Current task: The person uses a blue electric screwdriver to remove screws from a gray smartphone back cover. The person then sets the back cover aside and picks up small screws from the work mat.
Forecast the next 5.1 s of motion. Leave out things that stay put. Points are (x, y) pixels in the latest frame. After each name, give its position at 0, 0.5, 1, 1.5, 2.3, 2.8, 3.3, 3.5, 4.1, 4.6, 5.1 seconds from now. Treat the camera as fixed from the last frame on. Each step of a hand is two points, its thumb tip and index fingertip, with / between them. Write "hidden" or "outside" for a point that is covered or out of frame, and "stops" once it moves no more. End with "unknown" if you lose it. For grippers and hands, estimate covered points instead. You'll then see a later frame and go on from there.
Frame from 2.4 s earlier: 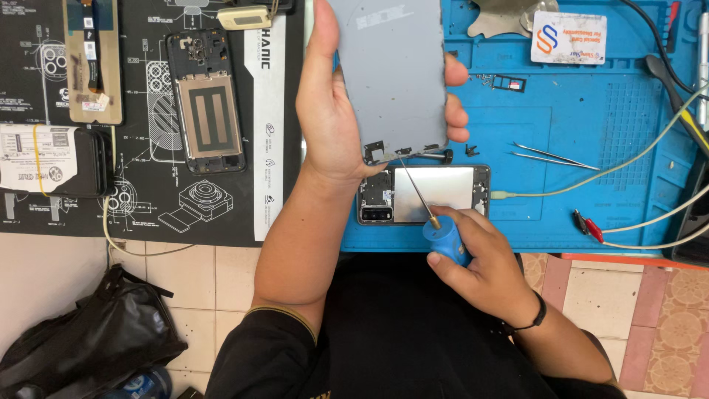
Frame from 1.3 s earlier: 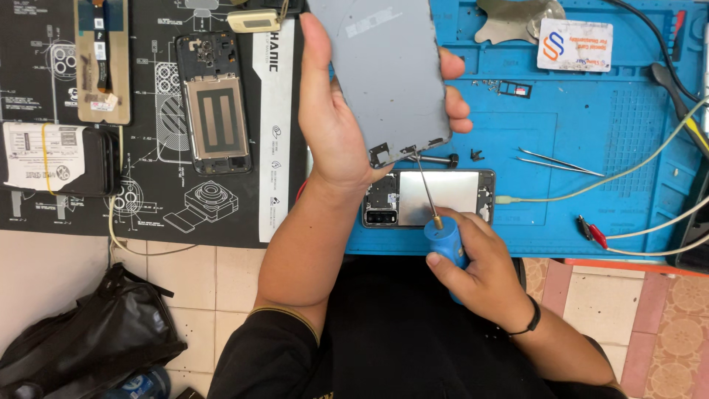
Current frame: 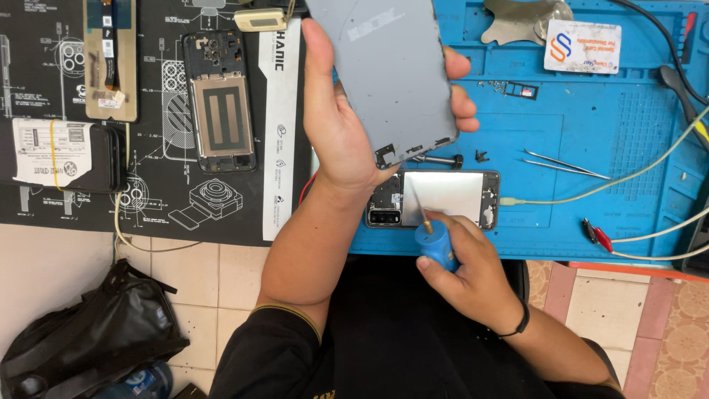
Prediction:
gray smartphone back cover: (385, 64) (381, 63) (371, 61) (367, 59) (359, 60) (370, 59) (369, 59) (366, 58) (373, 61) stops
blue electric screwdriver: (435, 244) (428, 246) (423, 244) (415, 241) (412, 239) (415, 239) (412, 238) (410, 237) (409, 235) (413, 231) (428, 236)
left hand: (303, 38)/(434, 49) (299, 45)/(435, 51) (283, 49)/(417, 51) (281, 57)/(419, 57) (269, 62)/(397, 25) (280, 59)/(416, 62) (281, 62)/(405, 30) (276, 57)/(411, 38) (286, 57)/(420, 60) (283, 63)/(412, 40) (280, 54)/(421, 57)
right hand: (422, 260)/(428, 212) (417, 263)/(421, 215) (411, 261)/(416, 212) (402, 258)/(408, 210) (399, 254)/(404, 208) (402, 255)/(405, 210) (399, 252)/(403, 206) (398, 253)/(402, 207) (396, 249)/(401, 203) (399, 246)/(403, 202) (414, 252)/(420, 203)

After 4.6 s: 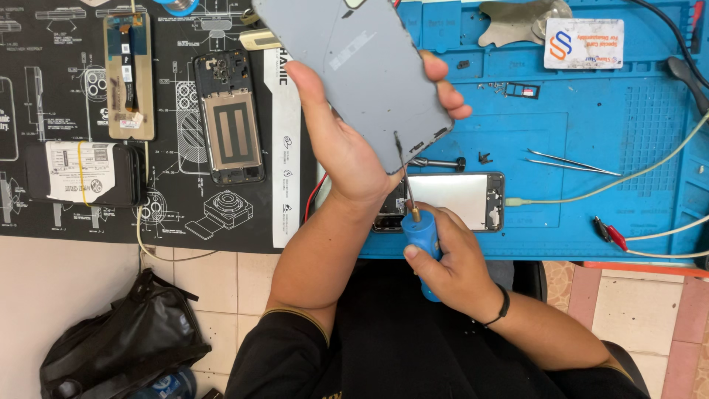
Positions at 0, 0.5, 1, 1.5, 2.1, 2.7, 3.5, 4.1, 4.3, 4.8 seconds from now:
gray smartphone back cover: (368, 71) (371, 70) (374, 71) (375, 73) (384, 75) (379, 78) (467, 81) (407, 43) (398, 42) (405, 45)
blue electric screwdriver: (421, 234) (436, 239) (444, 231) (440, 233) (433, 237) (454, 236) (481, 226) (463, 230) stops
left hand: (285, 77)/(407, 49) (282, 69)/(416, 64) (288, 69)/(425, 75) (287, 68)/(420, 76) (298, 66)/(431, 76) (290, 66)/(429, 81) (375, 107)/(486, 83) (373, 81)/(450, 101) (369, 84)/(443, 101) (375, 86)/(449, 103)
right hand: (408, 249)/(411, 205) (423, 255)/(428, 206) (428, 247)/(434, 199) (426, 248)/(432, 199) (421, 254)/(425, 204) (441, 253)/(449, 205) (487, 238)/(462, 178) (449, 248)/(449, 204) stops

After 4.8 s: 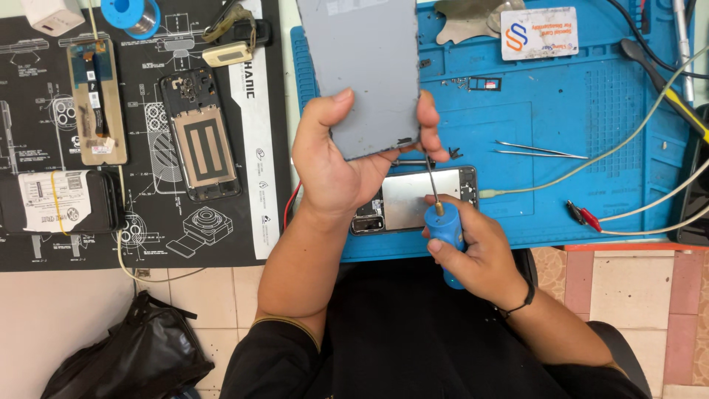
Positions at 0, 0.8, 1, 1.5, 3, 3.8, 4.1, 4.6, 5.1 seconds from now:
gray smartphone back cover: (363, 50) (372, 54) (374, 57) (380, 59) (469, 89) (441, 56) (426, 52) (419, 52) (443, 65)
blue electric screwdriver: (444, 226) (443, 227) (440, 228) (437, 230) (523, 178) (454, 222) (449, 220) (443, 238) (465, 216)
left hand: (339, 92)/(413, 102) (347, 96)/(422, 115) (351, 97)/(425, 108) (358, 101)/(431, 115) (412, 112)/(434, 70) (392, 91)/(434, 65) (376, 84)/(421, 51) (371, 88)/(418, 59) (380, 96)/(424, 68)
right hand: (431, 243)/(430, 201) (427, 245)/(427, 201) (426, 246)/(426, 202) (424, 247)/(425, 202) (512, 194)/(510, 126) (441, 244)/(438, 194) (435, 242)/(435, 190) (433, 260)/(426, 208) (449, 235)/(455, 184)

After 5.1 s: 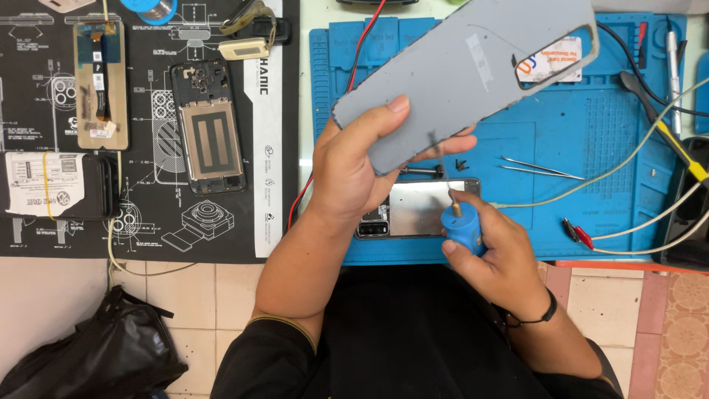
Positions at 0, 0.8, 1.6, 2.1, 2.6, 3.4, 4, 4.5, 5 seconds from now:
gray smartphone back cover: (461, 78) (466, 85) (463, 83) (458, 89) (454, 94) (450, 98) (444, 101) (447, 107) (450, 111)
blue electric screwdriver: (463, 226) (458, 228) (466, 226) (475, 224) (486, 223) (499, 222) (503, 219) (511, 219) (529, 225)
left hand: (398, 102)/(440, 80) (401, 109)/(448, 95) (398, 105)/(442, 87) (395, 113)/(438, 92) (391, 115)/(434, 95) (386, 118)/(432, 94) (383, 121)/(428, 96) (382, 127)/(428, 100) (384, 128)/(429, 104)
right hand: (446, 244)/(455, 194) (444, 247)/(451, 195) (449, 245)/(458, 191) (456, 242)/(468, 190) (466, 241)/(479, 188) (479, 239)/(494, 187) (481, 235)/(500, 182) (490, 236)/(509, 185) (505, 236)/(522, 191)

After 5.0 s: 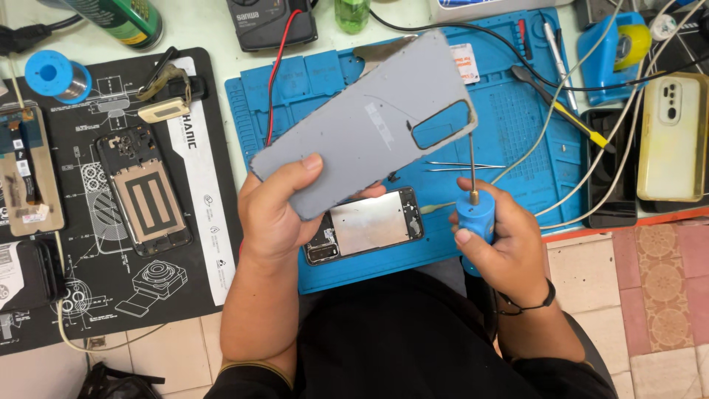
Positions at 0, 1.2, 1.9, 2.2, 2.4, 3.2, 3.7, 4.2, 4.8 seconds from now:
gray smartphone back cover: (369, 130) (384, 125) (396, 161) (325, 116) (359, 129) (332, 108) (327, 110) (339, 115) (343, 113)
blue electric screwdriver: (476, 215) (465, 202) (456, 194) (447, 194) (460, 161) (460, 212) (459, 214) (432, 224) (426, 221)
left hand: (310, 158)/(351, 126) (338, 161)/(364, 131) (399, 201)/(418, 178) (350, 133)/(370, 115) (343, 142)/(357, 117) (275, 128)/(332, 109) (269, 130)/(329, 114) (279, 132)/(336, 115) (287, 133)/(337, 109)
right hand: (458, 230)/(464, 185) (444, 217)/(463, 177) (443, 235)/(435, 191) (426, 220)/(412, 182) (437, 182)/(436, 149) (447, 232)/(446, 181) (444, 235)/(446, 182) (419, 246)/(417, 193) (411, 240)/(414, 187)

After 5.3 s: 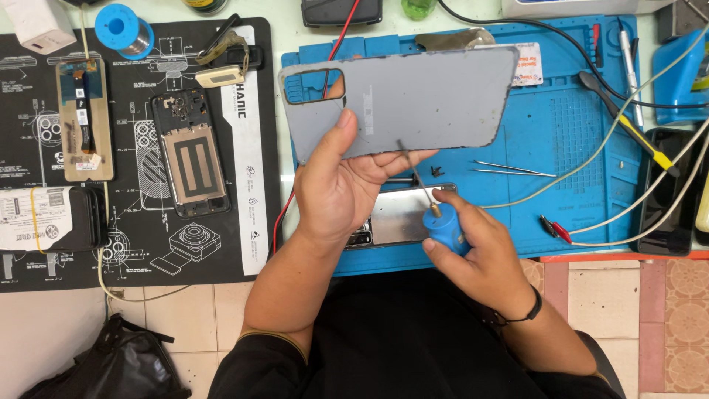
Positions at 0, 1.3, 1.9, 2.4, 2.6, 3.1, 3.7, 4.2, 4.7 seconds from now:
gray smartphone back cover: (401, 102) (409, 101) (416, 107) (411, 106) (438, 118) (442, 87) (436, 74) stops
blue electric screwdriver: (444, 226) (429, 224) (409, 231) (464, 230) (499, 196) (544, 177) (465, 220) (466, 219) (460, 220)
left hand: (343, 116)/(393, 96) (350, 112)/(363, 52) (350, 113)/(373, 58) (333, 113)/(375, 70) (378, 131)/(400, 83) (385, 123)/(425, 111) (377, 117)/(417, 108) (377, 118)/(416, 109) (378, 116)/(415, 115)
right hand: (427, 243)/(437, 191) (414, 242)/(422, 190) (395, 251)/(400, 196) (448, 248)/(448, 192) (503, 206)/(489, 152) (523, 196)/(539, 135) (450, 241)/(451, 186) (451, 240)/(453, 188) (444, 242)/(445, 188)

